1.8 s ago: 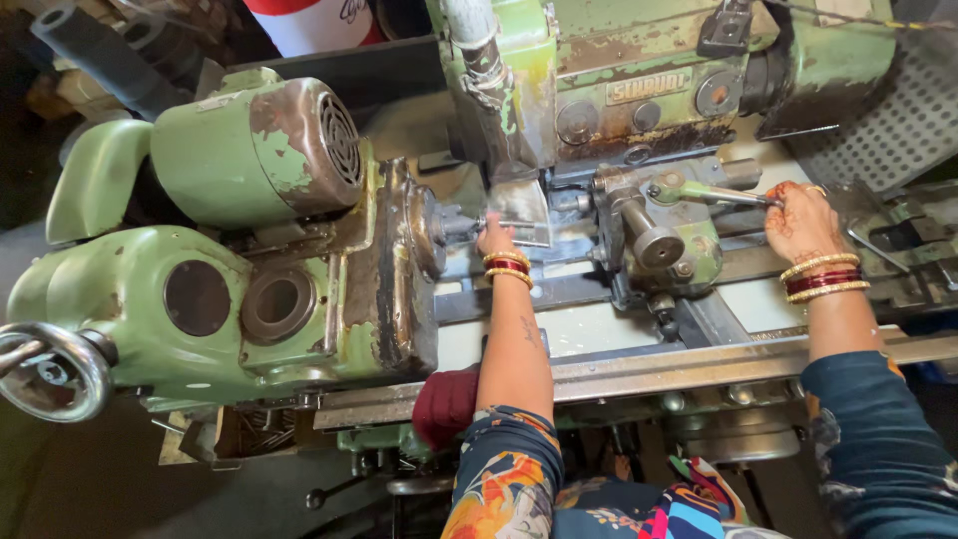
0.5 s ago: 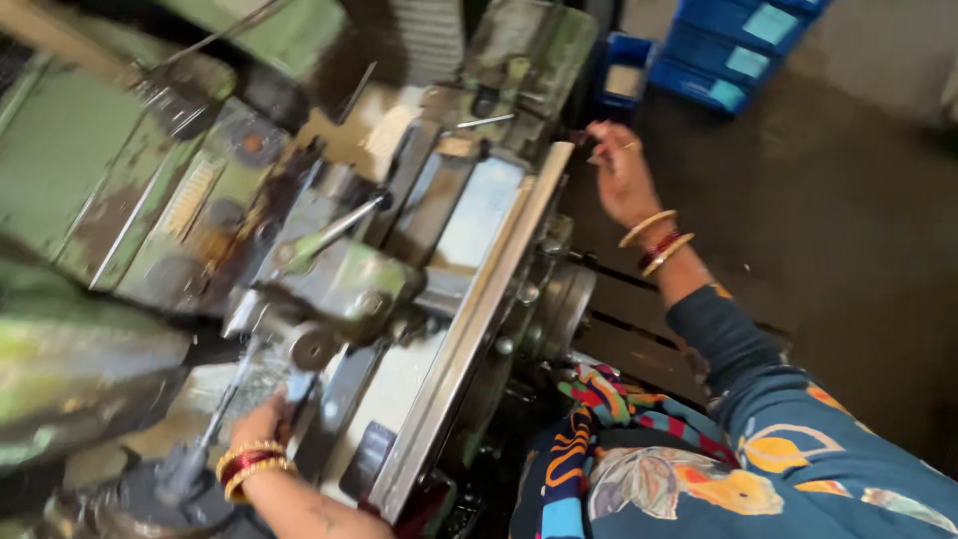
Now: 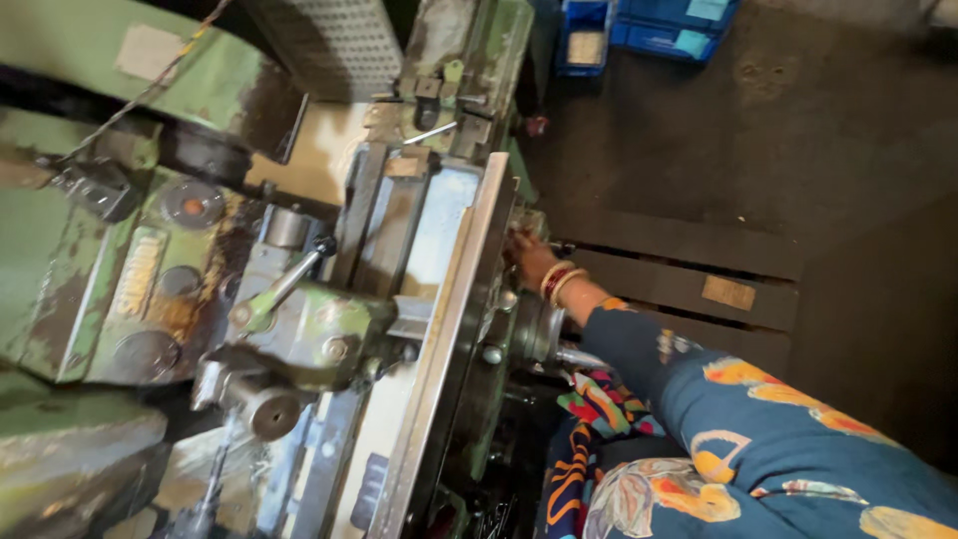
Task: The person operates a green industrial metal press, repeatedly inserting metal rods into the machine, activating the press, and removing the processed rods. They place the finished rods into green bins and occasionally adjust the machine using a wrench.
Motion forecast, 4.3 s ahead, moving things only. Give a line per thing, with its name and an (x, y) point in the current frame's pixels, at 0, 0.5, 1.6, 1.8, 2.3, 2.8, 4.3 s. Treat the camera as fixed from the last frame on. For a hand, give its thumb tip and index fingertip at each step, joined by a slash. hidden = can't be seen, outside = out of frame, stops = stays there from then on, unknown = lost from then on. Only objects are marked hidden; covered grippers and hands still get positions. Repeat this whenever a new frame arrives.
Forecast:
silver feed handwheel: (539, 332) (539, 332) (539, 332) (539, 332) (539, 332) (539, 332) (482, 346)
right hand: (524, 247)/(512, 229) (508, 430)/(498, 428) (450, 450)/(451, 439) (458, 455)/(465, 443) outside outside (505, 348)/(495, 328)

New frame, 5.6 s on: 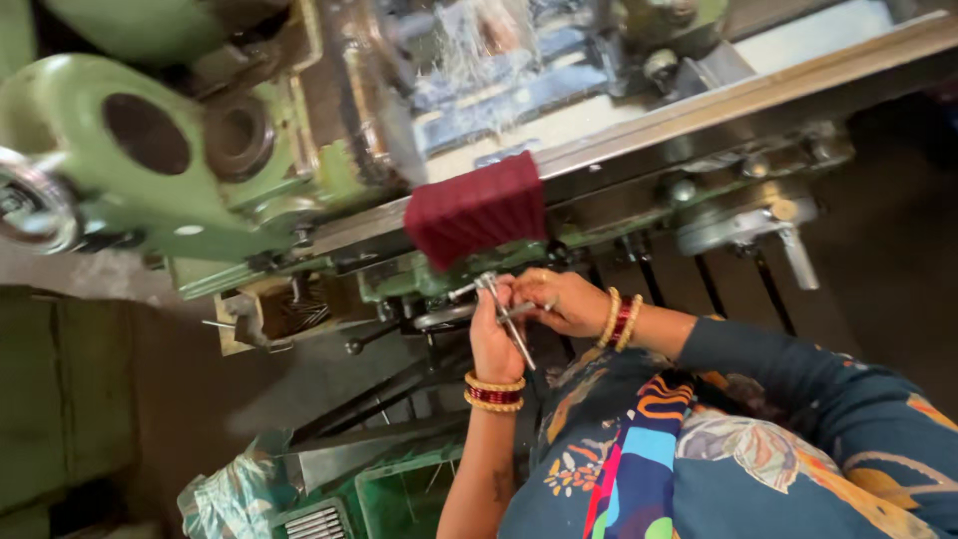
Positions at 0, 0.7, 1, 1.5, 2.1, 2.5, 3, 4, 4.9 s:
steel rod: (510, 325) (429, 341) (484, 326) (384, 458) (420, 468) (396, 404) (426, 331) (396, 496) hidden
small metal drive dog clamp: (481, 283) (383, 315) (446, 286) (334, 454) (392, 449) (397, 397) (431, 323) (371, 450) (468, 350)
flat U-shaped snap gauge: (518, 310) (504, 317) (511, 336) (549, 248) (285, 94) (257, 120) stops
small hex wrench: (546, 307) (539, 312) (543, 340) (582, 249) hidden hidden hidden hidden hidden
left hand: (476, 292)/(503, 285) (389, 332)/(412, 330) (440, 306)/(464, 293) (348, 456)/(361, 441) (398, 452)/(399, 453) (405, 392)/(393, 390) (440, 313)/(414, 312) (400, 493)/(392, 488) (420, 477)/(424, 472)
right hand: (532, 316)/(512, 306) (533, 318)/(500, 320) (517, 346)/(504, 343) (554, 262)/(539, 264) (278, 137)/(250, 117) (448, 336)/(443, 339) (459, 293)/(460, 295) (397, 437)/(383, 440) (478, 350)/(487, 346)

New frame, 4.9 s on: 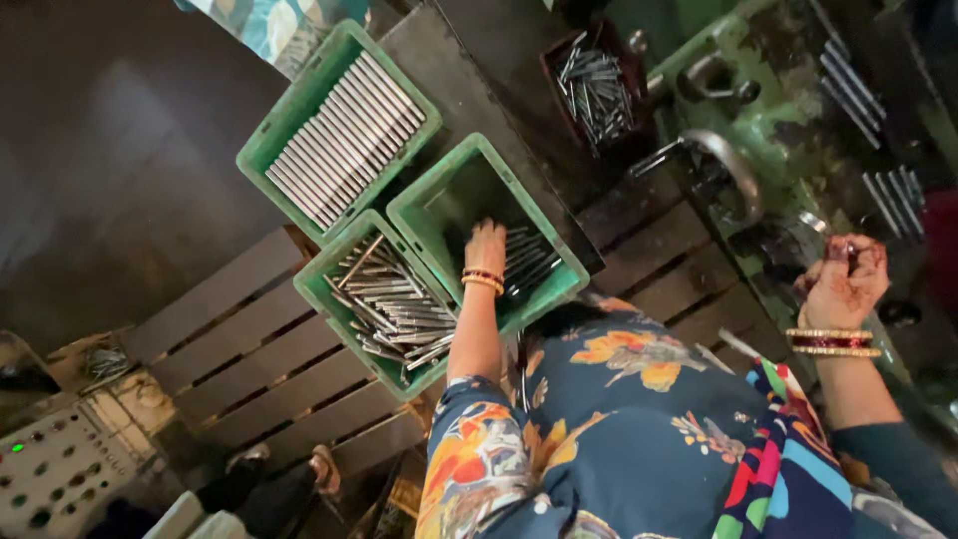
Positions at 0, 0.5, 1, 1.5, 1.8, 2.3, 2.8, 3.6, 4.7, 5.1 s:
steel rod: hidden hidden (395, 253) (608, 208) (861, 227) outside outside outside outside outside
small metal drive dog clamp: (814, 225) (804, 219) (791, 195) (708, 159) (791, 151) (925, 193) outside outside outside outside
left hand: (495, 233)/(497, 232) (479, 239)/(481, 228) (403, 255)/(398, 251) (571, 198)/(577, 186) (760, 179)/(758, 130) (936, 211)/(932, 174) outside outside outside outside
right hand: (841, 239)/(851, 245) (830, 232)/(838, 240) (819, 206)/(824, 215) (713, 202)/(714, 187) (755, 167)/(745, 177) (845, 194)/(830, 197) outside/(928, 265) outside outside outside

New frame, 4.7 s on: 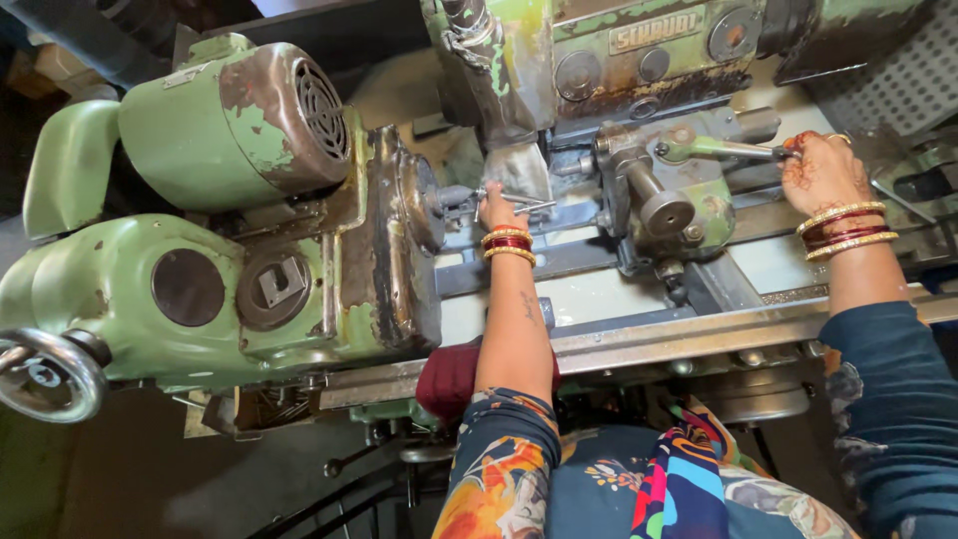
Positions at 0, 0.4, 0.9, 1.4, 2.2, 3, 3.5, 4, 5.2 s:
steel rod: (519, 199) (537, 191) (527, 183) (479, 254) (317, 491) outside outside outside hidden
steel rod: (527, 210) (527, 186) (517, 179) (518, 172) (518, 172) hidden hidden hidden hidden
small metal drive dog clamp: (481, 207) (486, 192) (481, 186) (473, 191) hidden hidden hidden hidden hidden
small metal drive dog clamp: hidden hidden hidden hidden (292, 453) outside outside (492, 454) outside
tailstock lever with black knob: (729, 150) (739, 155) (751, 151) (750, 186) stops
silver feed handwheel: (753, 401) (753, 401) (753, 401) (753, 401) (758, 395) (717, 423) stops
left hand: (488, 178)/(498, 179) (496, 179)/(500, 176) (482, 178)/(495, 171) (536, 215)/(531, 224) (298, 459)/(298, 440) outside outside outside outside
right hand: (795, 159)/(793, 152) (800, 162)/(797, 155) (797, 185)/(801, 157) outside (761, 397)/(760, 387) (450, 510)/(454, 519) outside (513, 468)/(513, 467) (370, 538)/outside

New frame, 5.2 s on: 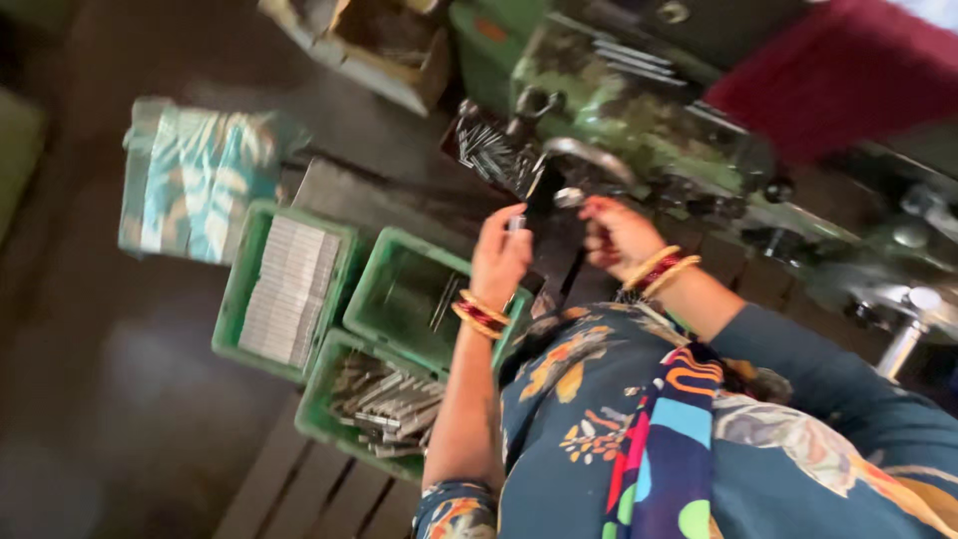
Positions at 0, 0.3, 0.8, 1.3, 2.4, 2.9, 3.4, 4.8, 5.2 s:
steel rod: (516, 226) (582, 237) (620, 245) (663, 254) (629, 291) (657, 310) (637, 303) (640, 272) (685, 282)
small metal drive dog clamp: (569, 198) (588, 185) (622, 220) (672, 276) (630, 290) (658, 309) (637, 302) (641, 271) (686, 281)
left hand: (518, 237)/(512, 210) (597, 208)/(588, 178) (659, 234)/(646, 210) (721, 265)/(702, 271) (653, 265)/(633, 287) (673, 280)/(659, 303) (658, 285)/(635, 304) (667, 255)/(639, 272) (709, 265)/(683, 283)
right hand: (597, 205)/(598, 215) (615, 192)/(612, 207) (637, 211)/(630, 229) (668, 262)/(663, 292) outside outside outside outside outside

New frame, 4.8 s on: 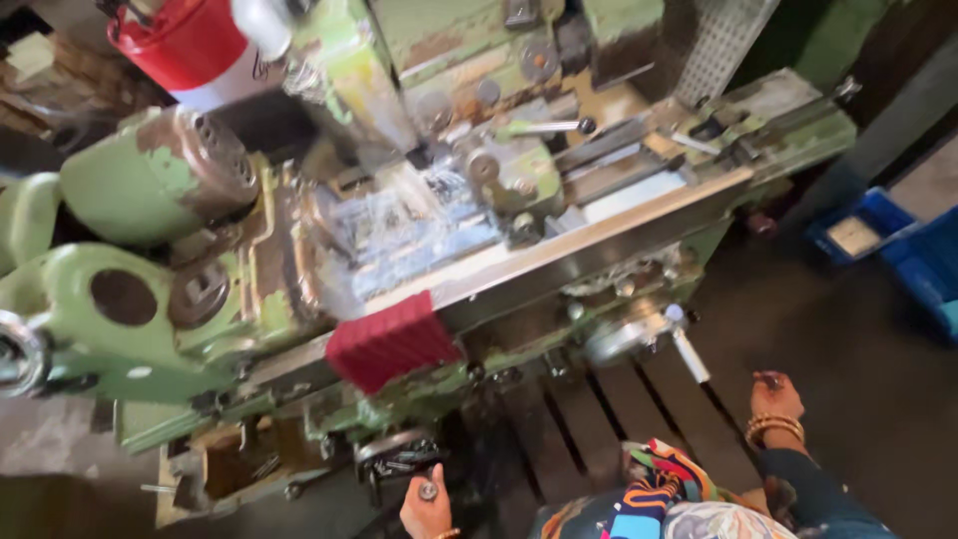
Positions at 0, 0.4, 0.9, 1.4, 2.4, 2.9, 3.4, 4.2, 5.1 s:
steel rod: (428, 490) (467, 468) (478, 488) (425, 464) (366, 227) (434, 207) (434, 207) (430, 201) (426, 197)
small metal drive dog clamp: (428, 488) (467, 466) (478, 486) (425, 463) (331, 206) (396, 201) (395, 201) (392, 197) (390, 195)
left hand: (439, 460)/(430, 488) (476, 439)/(468, 468) (485, 453)/(478, 484) (439, 438)/(426, 462) (352, 180)/(362, 200) (406, 190)/(409, 194) (401, 190)/(407, 194) stops
right hand: (756, 364)/(763, 365) (782, 339)/(785, 339) (744, 326)/(744, 323) (699, 348)/(698, 341) (593, 101)/(583, 81) (577, 135)/(570, 116) stops

